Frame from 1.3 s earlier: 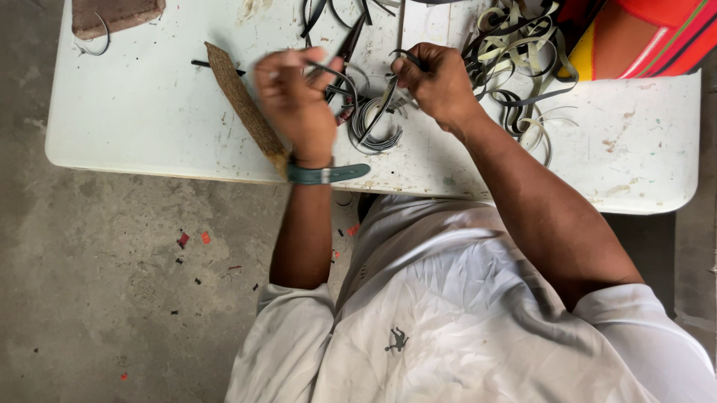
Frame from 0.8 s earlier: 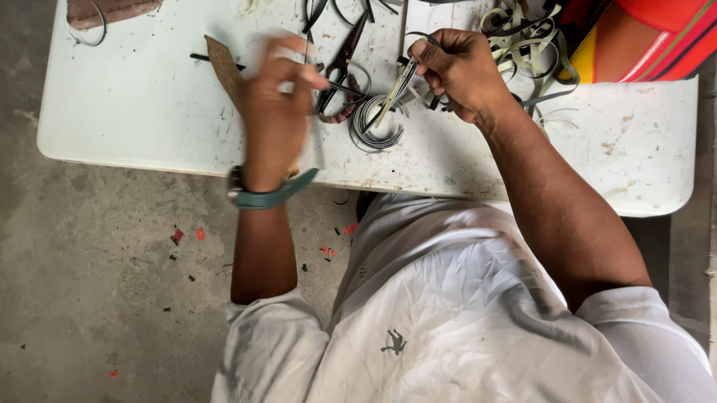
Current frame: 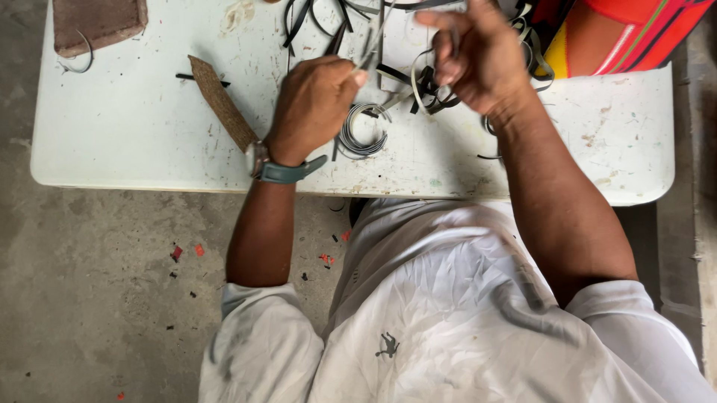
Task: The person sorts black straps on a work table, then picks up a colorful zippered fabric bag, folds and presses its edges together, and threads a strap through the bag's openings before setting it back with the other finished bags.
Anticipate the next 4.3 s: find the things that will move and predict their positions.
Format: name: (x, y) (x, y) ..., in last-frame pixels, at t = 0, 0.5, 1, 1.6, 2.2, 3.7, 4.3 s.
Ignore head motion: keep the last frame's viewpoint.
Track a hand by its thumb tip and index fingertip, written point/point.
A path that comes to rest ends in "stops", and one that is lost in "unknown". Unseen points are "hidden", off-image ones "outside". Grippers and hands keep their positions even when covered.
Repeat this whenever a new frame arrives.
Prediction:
short black strap: (453, 47) (572, 46) (581, 35) (515, 88) (529, 84) hidden hidden
short black strap: hidden hidden hidden (488, 95) hidden (371, 122) (371, 122)
long black strap with pale underside: (363, 126) (357, 140) stops
left hand: (361, 76)/(342, 94) (352, 135)/(333, 117) (364, 83)/(360, 60) (476, 111)/(504, 53) (417, 125)/(442, 71) outside (671, 191)/outside
right hand: outside/(428, 21) (561, 90)/(567, 52) (605, 58)/(597, 32) (505, 114)/(525, 42) (522, 120)/(560, 32) outside outside

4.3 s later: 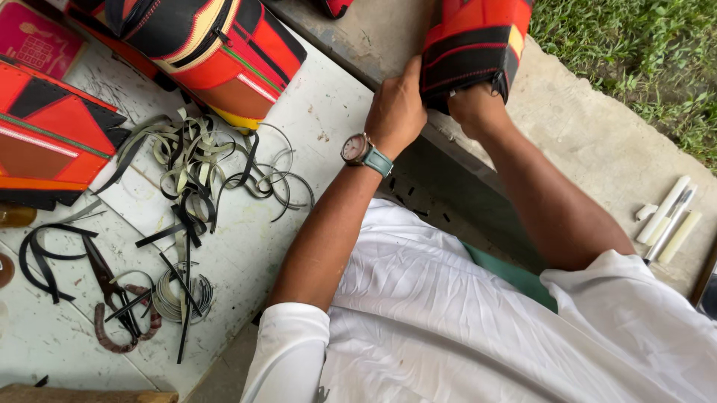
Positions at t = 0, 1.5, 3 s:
red and black zippered bag: (473, 47) (456, 17) (434, 37)
left hand: (413, 97)/(419, 57) (447, 97)/(402, 52) (380, 76)/(379, 59)
right hand: (448, 80)/(447, 61) (516, 76)/(513, 74) (405, 66)/(406, 41)

